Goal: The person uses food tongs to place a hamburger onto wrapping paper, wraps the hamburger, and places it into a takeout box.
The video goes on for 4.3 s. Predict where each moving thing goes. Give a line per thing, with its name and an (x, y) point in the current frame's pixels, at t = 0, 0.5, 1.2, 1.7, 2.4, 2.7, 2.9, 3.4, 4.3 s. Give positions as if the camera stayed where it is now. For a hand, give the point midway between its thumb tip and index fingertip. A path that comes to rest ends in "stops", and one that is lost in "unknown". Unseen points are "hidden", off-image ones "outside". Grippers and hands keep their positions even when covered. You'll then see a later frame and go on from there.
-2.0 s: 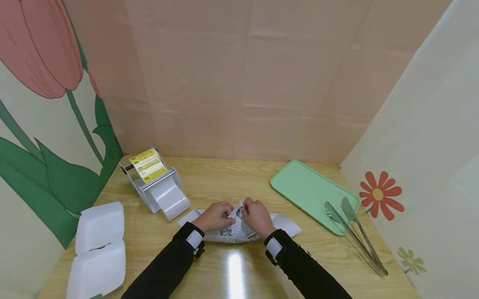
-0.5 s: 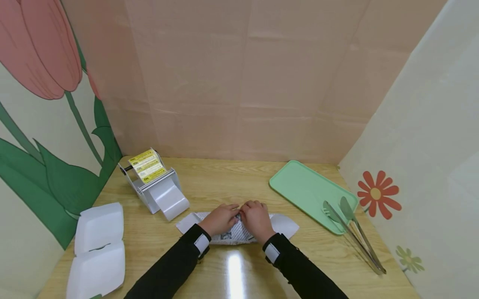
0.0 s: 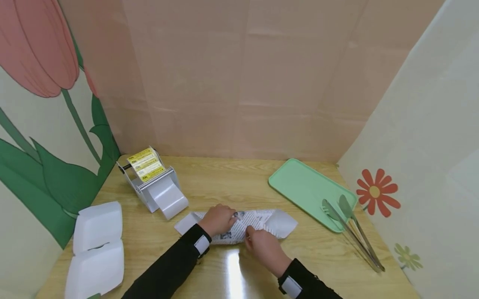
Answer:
left hand: (247, 217) (243, 220) (242, 229) (245, 217) (246, 218) (249, 220) stops
right hand: (259, 237) (261, 237) (260, 224) (258, 216) (254, 216) (254, 212) (254, 199) (249, 190) (250, 186)

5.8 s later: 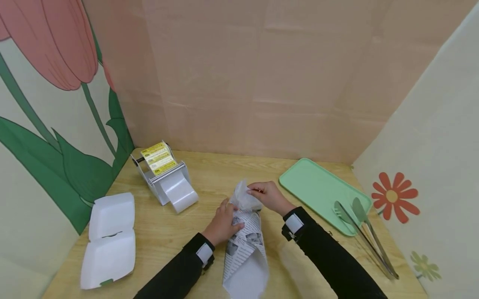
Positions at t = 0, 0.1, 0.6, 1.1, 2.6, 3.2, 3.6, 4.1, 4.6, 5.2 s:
left hand: (253, 216) (251, 214) (248, 210) (253, 208) (246, 215) (243, 210) (251, 224) (253, 225) stops
right hand: (258, 192) (258, 193) (257, 209) (261, 216) (255, 239) (247, 242) (248, 239) (264, 203) stops

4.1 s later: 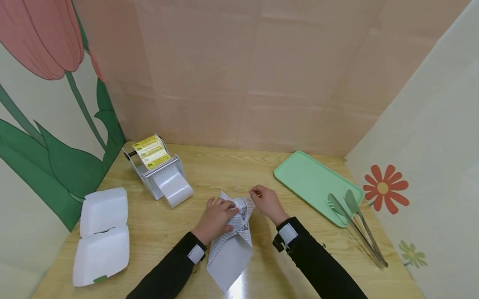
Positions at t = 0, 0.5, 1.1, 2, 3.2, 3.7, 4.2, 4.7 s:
left hand: (249, 219) (248, 220) (248, 221) (246, 217) (230, 197) (227, 199) stops
right hand: (260, 197) (259, 199) (262, 197) (243, 213) (240, 217) stops

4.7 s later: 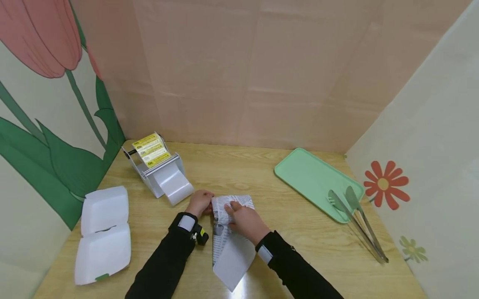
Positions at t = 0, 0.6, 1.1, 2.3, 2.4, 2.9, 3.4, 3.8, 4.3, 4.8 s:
left hand: (227, 198) (229, 197) (242, 212) (242, 215) (242, 215) (242, 216) (242, 215) (247, 210) stops
right hand: (239, 216) (239, 216) (241, 214) (249, 268) (250, 271) (246, 277) (247, 267) (250, 258) (251, 234) (241, 244)

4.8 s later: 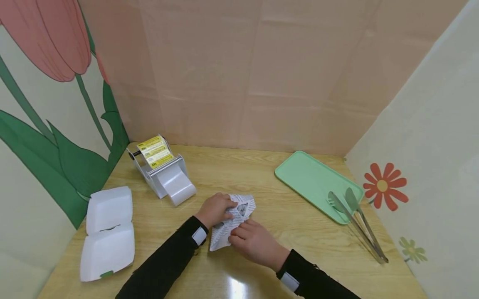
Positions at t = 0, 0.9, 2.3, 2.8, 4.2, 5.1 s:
left hand: (248, 211) (248, 211) (238, 212) (241, 215) (233, 214) (231, 211)
right hand: (243, 242) (240, 263) (249, 193) (247, 194) (246, 199) (245, 202)

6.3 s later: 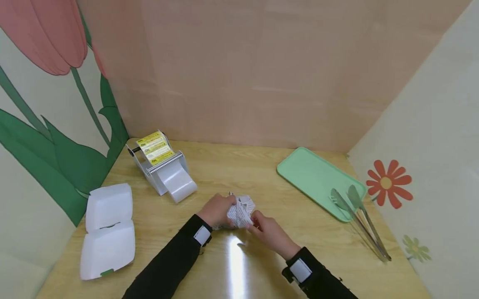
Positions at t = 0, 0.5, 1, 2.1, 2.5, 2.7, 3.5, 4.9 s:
left hand: (247, 216) (246, 216) (244, 217) (246, 217) (246, 215) (246, 213) (247, 212) (180, 188)
right hand: (262, 225) (264, 221) (280, 215) (270, 215) (256, 207) (248, 207) (247, 208) (250, 210)

